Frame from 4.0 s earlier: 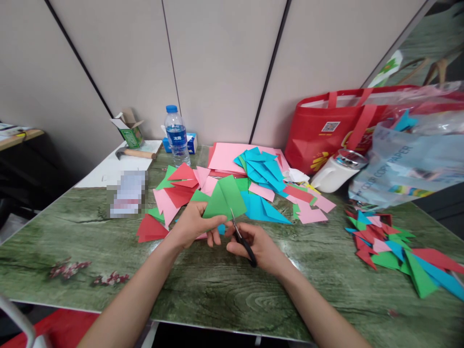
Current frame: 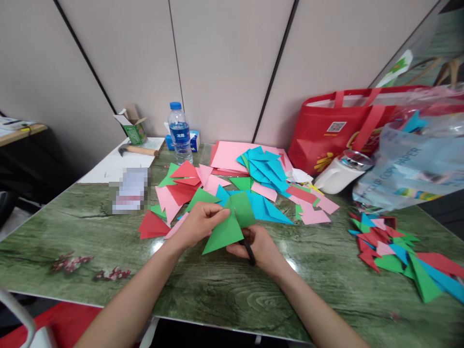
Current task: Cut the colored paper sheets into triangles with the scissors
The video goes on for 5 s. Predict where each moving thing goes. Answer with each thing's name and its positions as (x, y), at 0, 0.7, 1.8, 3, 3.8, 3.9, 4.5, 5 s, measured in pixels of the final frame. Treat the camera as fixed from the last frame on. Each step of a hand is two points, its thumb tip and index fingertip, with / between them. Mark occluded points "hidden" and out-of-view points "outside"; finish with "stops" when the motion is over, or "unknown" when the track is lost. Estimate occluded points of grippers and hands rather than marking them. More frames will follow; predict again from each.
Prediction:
black-handled scissors: (246, 246) (246, 246) (248, 249) (275, 214) (292, 206) (290, 207) (238, 238) (241, 237)
green paper triangle: (228, 225) (227, 226) (227, 238) (204, 195) (194, 201) stops
creased blue paper sheet: (267, 210) (267, 210) (267, 210) (258, 206) (245, 196) (244, 198) (214, 184) (230, 194)
left hand: (231, 211)/(210, 222) (230, 212)/(208, 222) (234, 211)/(214, 223) (204, 192)/(204, 190) (235, 210)/(232, 205) (233, 207)/(227, 210) (217, 195)/(212, 199) (231, 206)/(226, 207)
right hand: (224, 250)/(226, 238) (224, 251)/(234, 242) (227, 243)/(237, 220) (273, 211)/(277, 202) (274, 204)/(280, 199) (272, 205)/(277, 199) (227, 248)/(225, 232) (226, 248)/(227, 236)

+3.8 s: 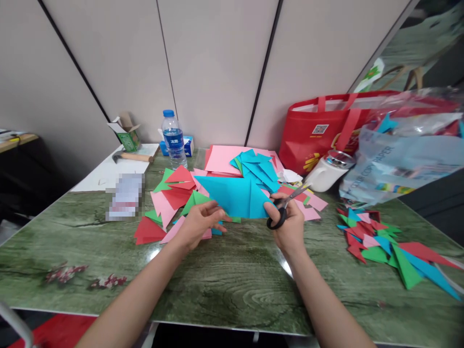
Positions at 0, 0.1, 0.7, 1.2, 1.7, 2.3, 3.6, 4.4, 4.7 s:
black-handled scissors: (283, 205) (281, 206) (233, 239) stops
creased blue paper sheet: (236, 197) (235, 199) (207, 187) (222, 196) (221, 196) (221, 196) (219, 196) (219, 195) (224, 198)
left hand: (228, 211)/(226, 207) (226, 209)/(221, 212) (211, 197)/(207, 202) (224, 208)/(221, 209) (224, 208)/(220, 210) (224, 209)/(220, 210) (224, 208)/(220, 210) (222, 206)/(218, 212) (224, 209)/(220, 214)
right hand: (266, 204)/(271, 199) (264, 205)/(269, 199) (222, 249)/(220, 234) (221, 248)/(222, 238) (221, 249)/(221, 237) (220, 249)/(222, 238) (218, 244)/(223, 239) (218, 242)/(223, 240) (218, 244)/(225, 235)

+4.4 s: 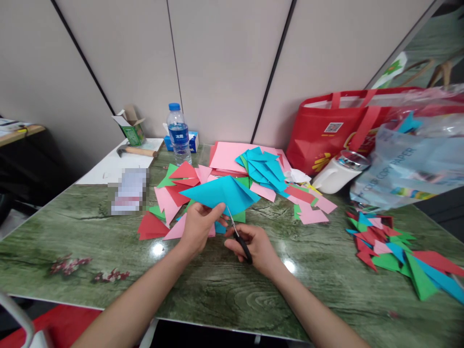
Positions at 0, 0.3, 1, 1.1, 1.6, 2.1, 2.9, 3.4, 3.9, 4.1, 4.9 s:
creased blue paper sheet: (225, 193) (230, 197) (232, 198) (233, 198) (234, 202) (237, 202) (235, 203) (233, 203) (222, 199) (221, 202) (234, 205)
left hand: (227, 205)/(223, 210) (229, 207)/(225, 213) (231, 210)/(227, 214) (232, 210)/(227, 214) (229, 207)/(225, 214) (231, 208)/(227, 216) (231, 209)/(227, 217) (231, 209)/(227, 220) (216, 196)/(212, 212) (219, 197)/(213, 211) (220, 199)/(217, 206)
right hand: (223, 242)/(227, 240) (222, 243)/(229, 234) (223, 241)/(229, 235) (223, 241)/(230, 235) (223, 250)/(229, 231) (225, 241)/(233, 233) (225, 241)/(233, 233) (225, 238)/(234, 235) (226, 244)/(235, 233) (227, 252)/(223, 226) (224, 254)/(221, 216)

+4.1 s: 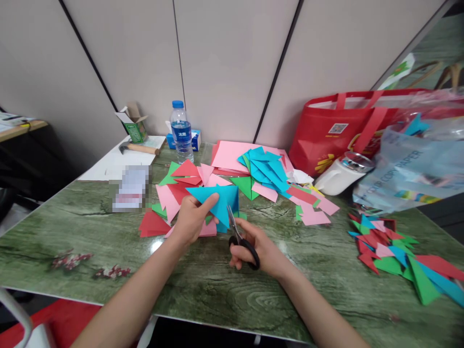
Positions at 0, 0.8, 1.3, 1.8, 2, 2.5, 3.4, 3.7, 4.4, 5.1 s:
black-handled scissors: (237, 238) (234, 239) (241, 240) (243, 242) (243, 243) (244, 244) (245, 240) (243, 231) (277, 224) (263, 224)
creased blue paper sheet: (224, 200) (237, 204) (249, 209) (249, 209) (248, 208) (247, 208) (246, 205) (251, 213) (251, 213) (240, 211)
blue paper triangle: hidden hidden hidden hidden hidden hidden (228, 214) (225, 211) (194, 198) (194, 198)
left hand: (222, 196)/(215, 210) (223, 198)/(219, 205) (230, 208)/(221, 222) (233, 209)/(227, 224) (233, 209)/(226, 225) (233, 209)/(227, 224) (235, 211)/(229, 226) (231, 204)/(223, 218) (228, 199)/(235, 200) (233, 209)/(226, 203)
right hand: (229, 251)/(225, 225) (226, 253)/(223, 215) (225, 238)/(227, 232) (225, 238)/(229, 236) (225, 237)/(229, 237) (226, 235)/(229, 238) (227, 238)/(233, 239) (230, 234)/(234, 235) (269, 214)/(275, 206) (250, 218)/(260, 208)

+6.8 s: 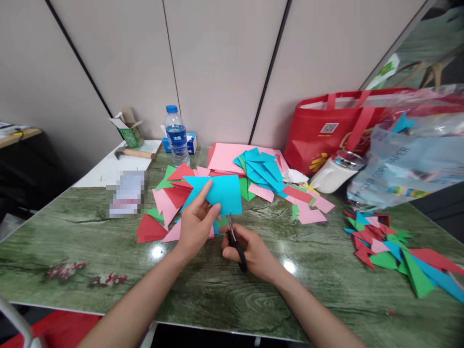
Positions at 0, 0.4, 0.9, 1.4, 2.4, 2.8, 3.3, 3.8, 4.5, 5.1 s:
creased blue paper sheet: (221, 193) (226, 195) (226, 196) (227, 197) (226, 197) (225, 198) (225, 197) (227, 201) (228, 201) (233, 205)
left hand: (222, 205)/(211, 181) (227, 210)/(215, 183) (228, 211)/(217, 184) (230, 211)/(219, 186) (229, 212)/(214, 187) (229, 212)/(216, 187) (224, 208)/(218, 190) (228, 212)/(222, 193) (228, 211)/(222, 193) (232, 216)/(225, 196)
right hand: (221, 251)/(220, 238) (220, 252)/(220, 240) (221, 251)/(220, 238) (221, 249)/(222, 240) (218, 247)/(223, 240) (219, 244)/(224, 242) (218, 245)/(223, 241) (220, 244)/(225, 238) (219, 243)/(224, 240) (222, 244)/(232, 237)

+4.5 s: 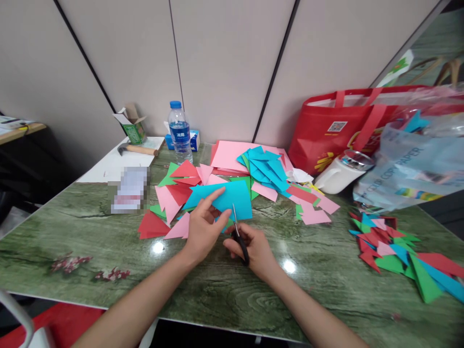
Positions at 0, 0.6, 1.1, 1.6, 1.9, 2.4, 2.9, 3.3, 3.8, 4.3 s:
creased blue paper sheet: (233, 199) (238, 203) (237, 203) (237, 203) (236, 204) (224, 192) (228, 196) (234, 201) (236, 201) (238, 206)
left hand: (231, 209)/(225, 190) (235, 215)/(229, 194) (234, 215)/(228, 193) (234, 214)/(229, 193) (233, 214)/(226, 191) (225, 204)/(217, 182) (229, 207)/(221, 184) (235, 214)/(228, 191) (235, 216)/(227, 190) (237, 219)/(231, 196)
right hand: (222, 241)/(227, 238) (224, 242)/(235, 235) (223, 243)/(237, 238) (223, 241)/(235, 237) (224, 241)/(237, 231) (225, 249)/(228, 223) (228, 242)/(228, 212) (226, 242)/(231, 227) (225, 241)/(233, 238) (225, 239)/(234, 236)

